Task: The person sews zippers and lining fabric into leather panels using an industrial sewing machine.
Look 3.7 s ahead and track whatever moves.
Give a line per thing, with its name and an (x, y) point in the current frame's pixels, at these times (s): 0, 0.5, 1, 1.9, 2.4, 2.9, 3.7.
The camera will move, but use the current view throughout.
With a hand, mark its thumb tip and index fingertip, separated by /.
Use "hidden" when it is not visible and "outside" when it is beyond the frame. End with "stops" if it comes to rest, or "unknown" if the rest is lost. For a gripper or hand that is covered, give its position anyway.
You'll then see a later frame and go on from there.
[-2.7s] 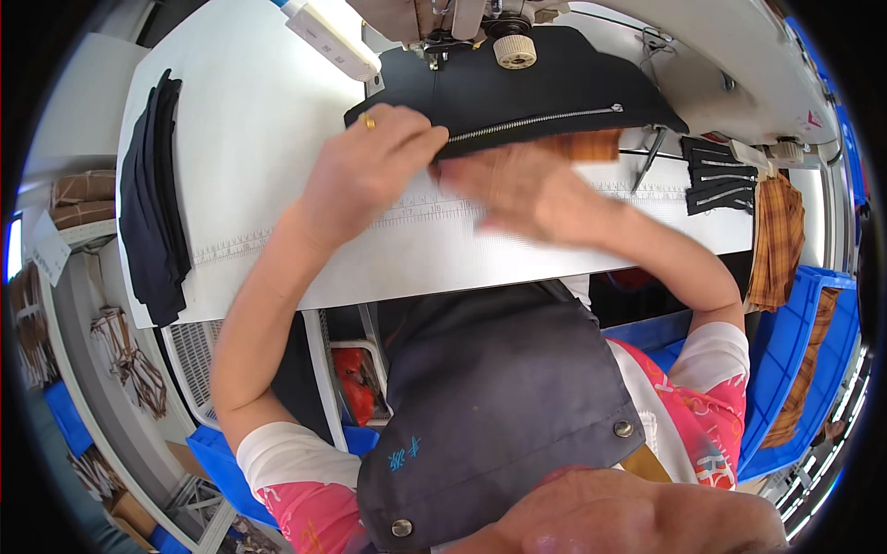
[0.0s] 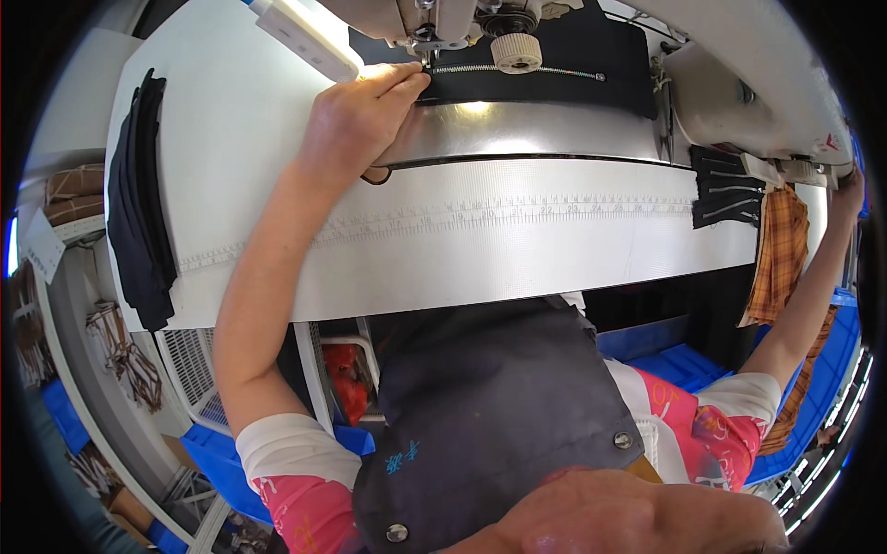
black leather panel with zipper: (552, 44) (529, 54) (495, 58) (516, 52) (518, 53) (522, 45) (475, 180)
left hand: (389, 105)/(404, 90) (376, 112)/(390, 99) (351, 131)/(366, 114) (370, 132)/(382, 111) (372, 128)/(382, 110) (369, 119)/(380, 102) (386, 147)/(387, 114)

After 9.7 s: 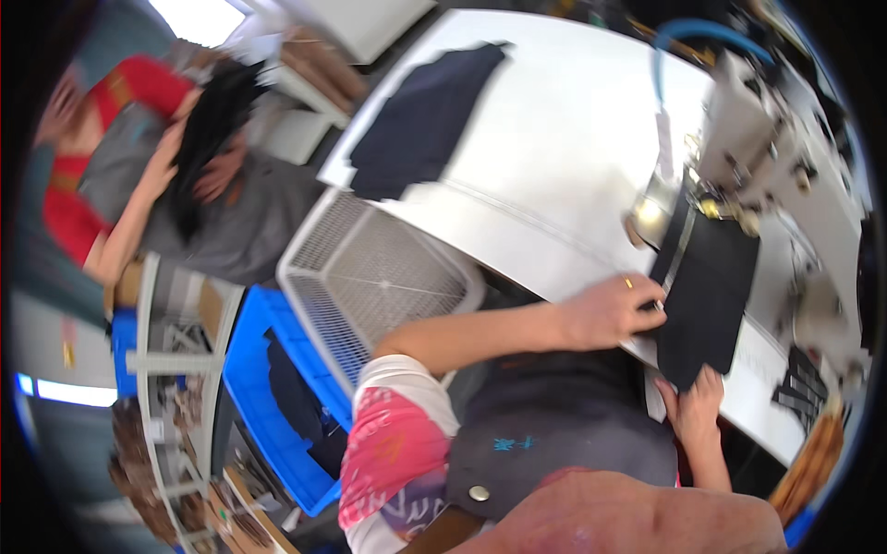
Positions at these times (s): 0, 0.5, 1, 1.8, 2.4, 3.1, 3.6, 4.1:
black leather panel with zipper: (707, 284) (704, 282) (688, 289) (696, 284) (695, 284) (695, 285) (698, 281) (699, 273)
left hand: (632, 327)/(662, 319) (630, 344)/(661, 317) (607, 349)/(657, 316) (616, 359)/(646, 321) (616, 356)/(639, 334) (668, 243)/(673, 225) (670, 239)/(678, 221) (668, 235)/(680, 216)
right hand: (658, 381)/(675, 359) (709, 362)/(713, 341) (692, 250)/(692, 217) (654, 335)/(664, 296) (655, 341)/(652, 309) (646, 348)/(649, 312) (650, 342)/(652, 308) (653, 335)/(655, 296)

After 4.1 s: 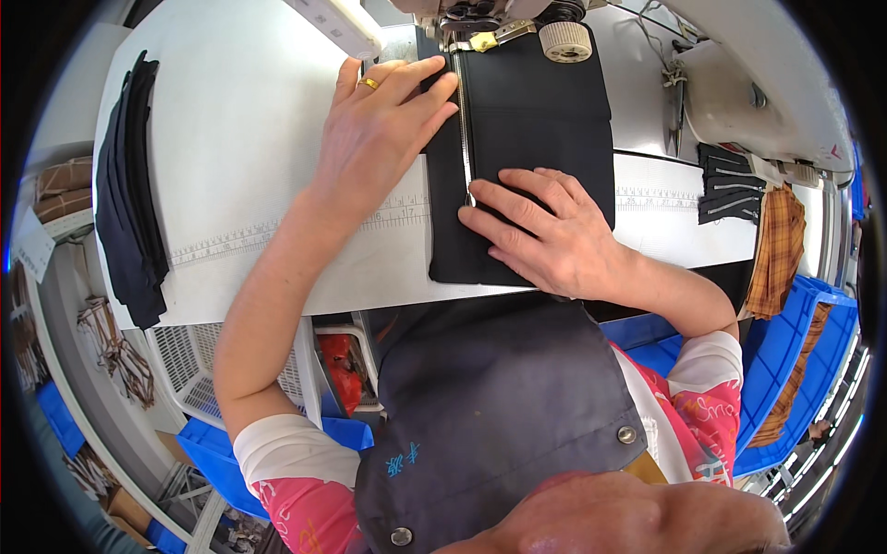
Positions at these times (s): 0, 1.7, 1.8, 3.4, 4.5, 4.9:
black leather panel with zipper: (521, 138) (525, 49) (528, 44) (539, 41) (482, 21) (482, 21)
left hand: (447, 115)/(452, 80) (445, 113)/(447, 82) (447, 105)/(447, 77) (464, 82)/(463, 79) (405, 143)/(389, 125) (377, 157)/(365, 140)
right hand: (501, 246)/(470, 211) (486, 142)/(465, 87) (488, 133)/(470, 82) (503, 74)/(482, 46) (493, 31)/(477, 10) (489, 26)/(474, 6)

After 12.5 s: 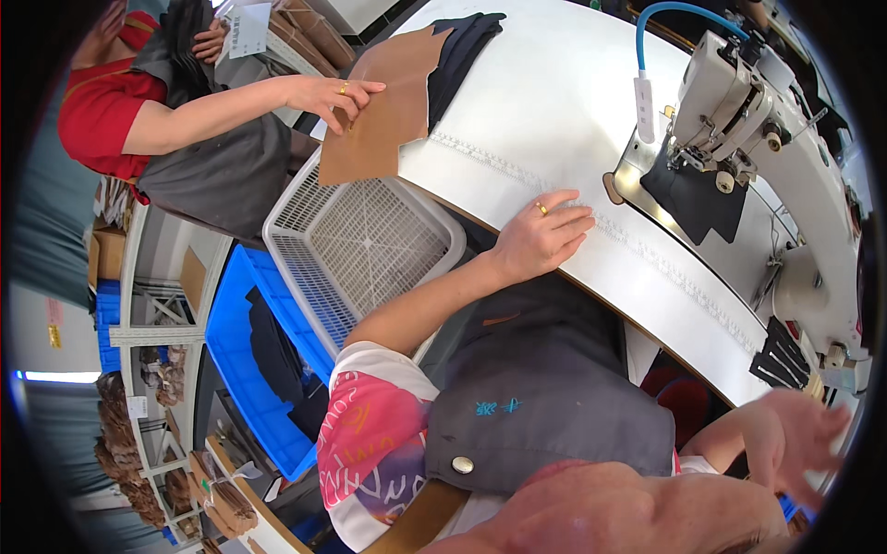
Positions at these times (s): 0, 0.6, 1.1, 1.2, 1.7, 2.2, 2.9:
black leather panel with zipper: (704, 194) (704, 194) (704, 194) (704, 194) (703, 193) (709, 200) (694, 229)
left hand: (580, 234)/(591, 220) (579, 236)/(590, 222) (574, 237)/(587, 221) (571, 237)/(584, 222) (585, 228)/(601, 209) (652, 254)/(670, 235) (650, 208)/(663, 180)

